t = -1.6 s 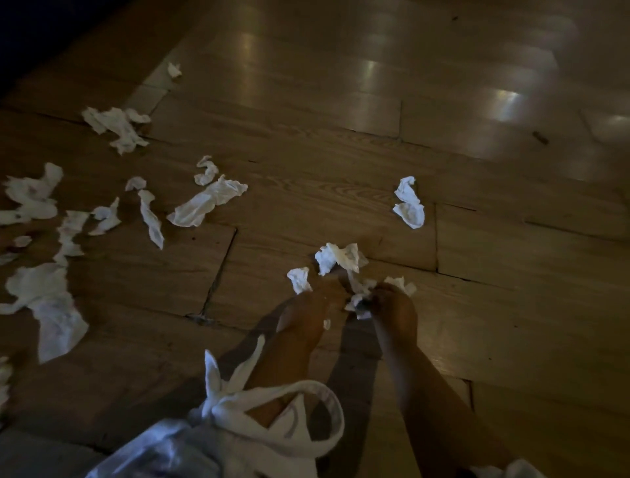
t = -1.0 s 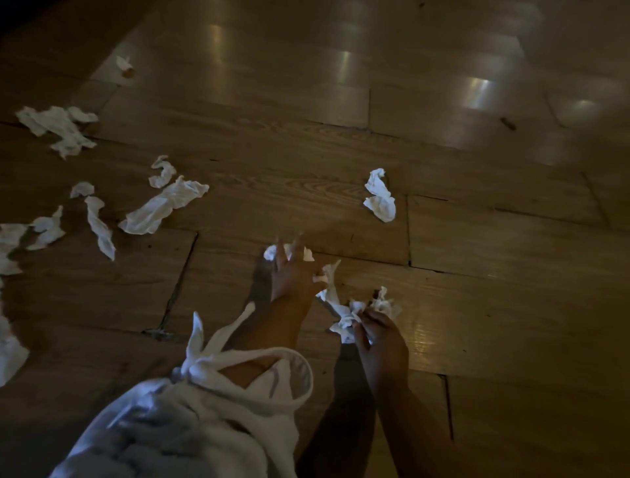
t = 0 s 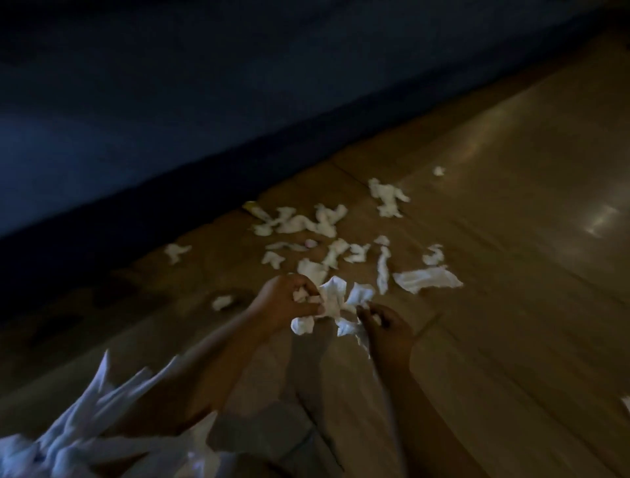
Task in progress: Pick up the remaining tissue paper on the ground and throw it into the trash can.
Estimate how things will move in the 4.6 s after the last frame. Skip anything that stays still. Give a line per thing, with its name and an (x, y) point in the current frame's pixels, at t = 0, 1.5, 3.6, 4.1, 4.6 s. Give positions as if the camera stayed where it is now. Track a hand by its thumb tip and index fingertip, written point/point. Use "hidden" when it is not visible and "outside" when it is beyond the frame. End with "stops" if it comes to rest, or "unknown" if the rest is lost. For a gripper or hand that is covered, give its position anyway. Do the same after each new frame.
bunch of torn white tissue: (354, 306) outside hidden hidden hidden
crumpled white tissue wad: (309, 307) outside hidden hidden hidden
folded white tissue: (626, 403) (626, 403) (626, 403) (626, 403) (503, 328)
left hand: (323, 311)/(318, 301) outside (502, 297)/(495, 293) (482, 303)/(476, 296) (444, 291)/(436, 262)
right hand: (358, 307)/(357, 311) outside (522, 311)/(519, 312) unknown

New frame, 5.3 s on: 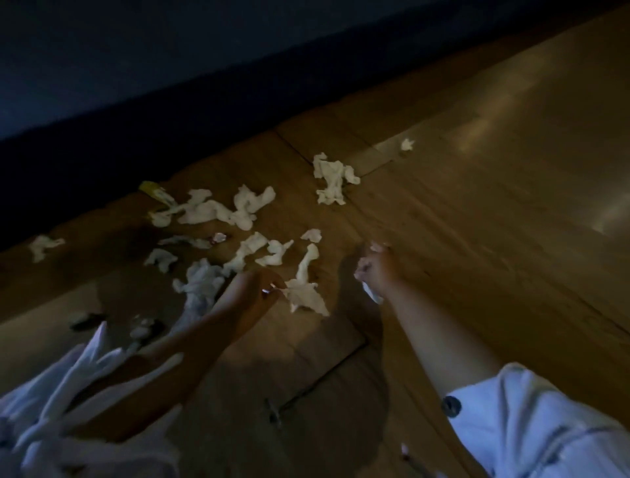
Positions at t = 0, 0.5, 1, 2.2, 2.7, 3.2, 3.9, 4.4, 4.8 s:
folded white tissue: (370, 289) (256, 273) (203, 305) (226, 272) (211, 299) hidden hidden hidden hidden
long wide white tissue: (301, 296) (172, 290) (159, 324) (148, 291) (163, 320) outside hidden hidden hidden
thin twisted tissue strip: (306, 263) (295, 291) hidden hidden hidden hidden hidden hidden hidden
large white tissue sheet: (200, 289) (200, 289) (200, 289) (251, 257) (245, 285) (11, 109) hidden hidden hidden
left hand: (276, 288)/(283, 281) (152, 288)/(161, 280) (159, 331)/(160, 323) (139, 278)/(116, 270) (165, 332)/(171, 344) unknown
right hand: (360, 273)/(359, 272) (269, 254)/(280, 247) (244, 289)/(248, 278) (262, 261)/(264, 247) (244, 303)/(252, 290) outside/(40, 152) unknown

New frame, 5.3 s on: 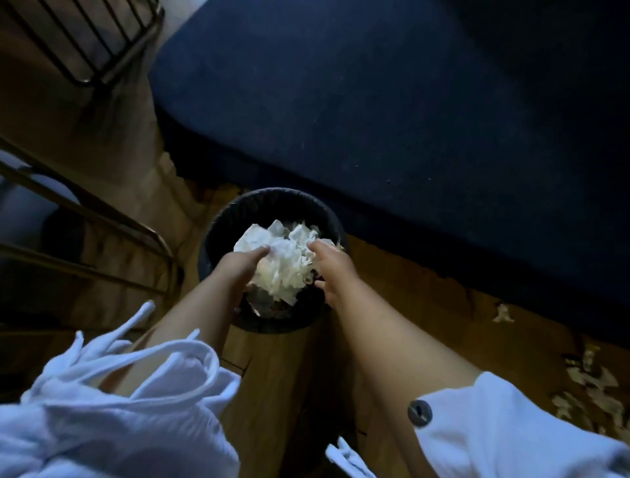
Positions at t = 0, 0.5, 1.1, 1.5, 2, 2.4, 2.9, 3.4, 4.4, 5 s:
yellow foil wrapper: (589, 358) (589, 358) (589, 358) (589, 358) (589, 358) (589, 358) (592, 356) (560, 349) outside hidden
red and white wrapper: (601, 431) (601, 431) (601, 431) (601, 431) hidden hidden hidden hidden (601, 432) (614, 431)
long crumpled tissue: (602, 392) (602, 392) (602, 392) (602, 392) (602, 392) (602, 392) (602, 392) (602, 392) (602, 392) (605, 405)
left hand: (271, 245)/(257, 257) (351, 315)/(341, 311) outside outside (619, 406)/(597, 388) (560, 360)/(550, 351) (525, 334)/(511, 317) (510, 332)/(502, 323) (589, 420)/(591, 414) (607, 427)/(604, 412)
right hand: (305, 245)/(309, 240) (399, 332)/(391, 316) outside outside outside (605, 374)/(604, 368) (589, 369)/(594, 362) (571, 364)/(567, 357) outside (622, 442)/(616, 434)

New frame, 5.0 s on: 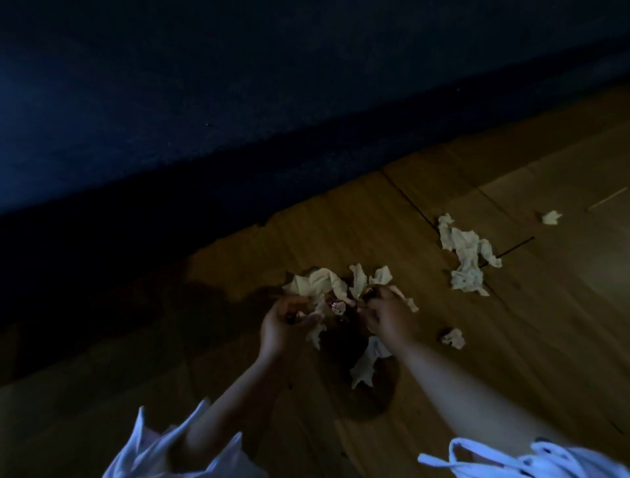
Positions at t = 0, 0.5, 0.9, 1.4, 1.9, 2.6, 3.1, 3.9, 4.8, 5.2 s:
yellow foil wrapper: hidden hidden hidden (439, 323) (449, 315) (471, 292) (486, 276) (483, 247) (404, 239) (365, 119)
red and white wrapper: (337, 309) (339, 307) (351, 323) hidden hidden hidden hidden hidden hidden hidden
V-shaped crumpled tissue: (372, 281) (407, 310) (413, 316) (420, 324) (425, 309) (436, 338) (462, 282) (443, 252) (374, 249) (296, 154)
long crumpled tissue: (317, 286) (331, 289) (356, 299) (373, 318) (381, 327) (360, 315) (365, 293) (364, 290) (327, 253) (186, 133)
twisted tissue piece: (369, 362) (369, 362) (369, 362) (369, 362) (382, 359) (365, 355) (375, 329) (377, 325) (334, 280) (157, 120)
large ragged tissue: (467, 254) (467, 254) (467, 254) (467, 254) (467, 254) (467, 254) (467, 254) (451, 234) (372, 234) (305, 153)
left hand: (316, 318)/(307, 300) (324, 306)/(321, 277) (353, 307)/(339, 277) (354, 326)/(353, 311) (376, 356)/(375, 337) (368, 330)/(353, 324) (375, 305)/(356, 286) (375, 303)/(355, 284) (334, 263)/(323, 250) (208, 154)/(203, 166)
right hand: (362, 309)/(358, 303) (408, 312)/(404, 299) unknown

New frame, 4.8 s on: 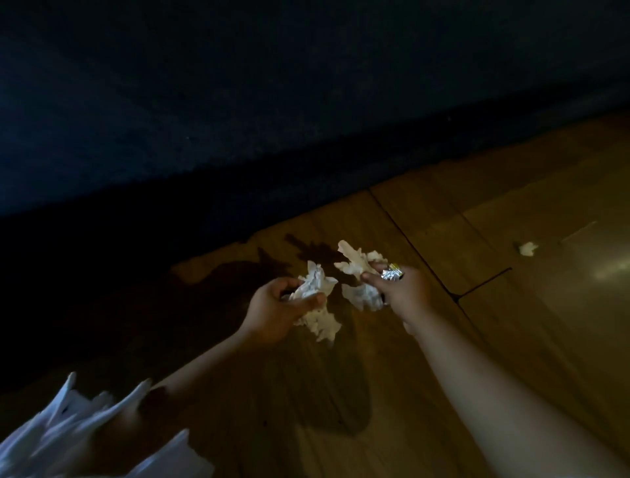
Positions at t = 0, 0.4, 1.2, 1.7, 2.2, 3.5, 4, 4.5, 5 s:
yellow foil wrapper: (392, 273) (376, 235) hidden hidden hidden hidden hidden hidden hidden
V-shaped crumpled tissue: (361, 281) (299, 231) hidden hidden hidden hidden hidden hidden hidden
long crumpled tissue: (314, 287) (181, 218) hidden hidden hidden hidden hidden hidden hidden
twisted tissue piece: (321, 323) (209, 297) hidden hidden hidden hidden hidden hidden hidden
large ragged tissue: (359, 262) (250, 94) hidden hidden hidden hidden hidden hidden hidden
tiny white tissue scrap: (528, 249) (528, 249) (528, 249) (528, 249) (528, 249) (528, 249) (528, 249) (528, 249) (514, 249)
left hand: (320, 298)/(309, 282) (194, 239)/(187, 236) unknown
right hand: (362, 276)/(369, 267) (295, 202)/(315, 187) unknown

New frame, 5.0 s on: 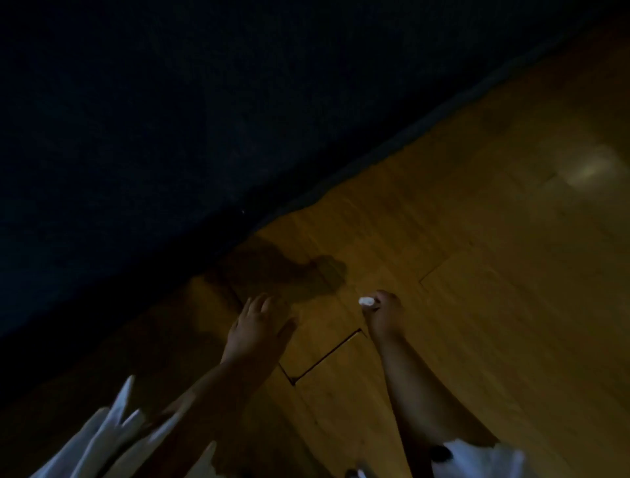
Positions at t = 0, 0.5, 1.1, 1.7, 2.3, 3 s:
tiny white tissue scrap: (367, 302) outside hidden hidden hidden hidden

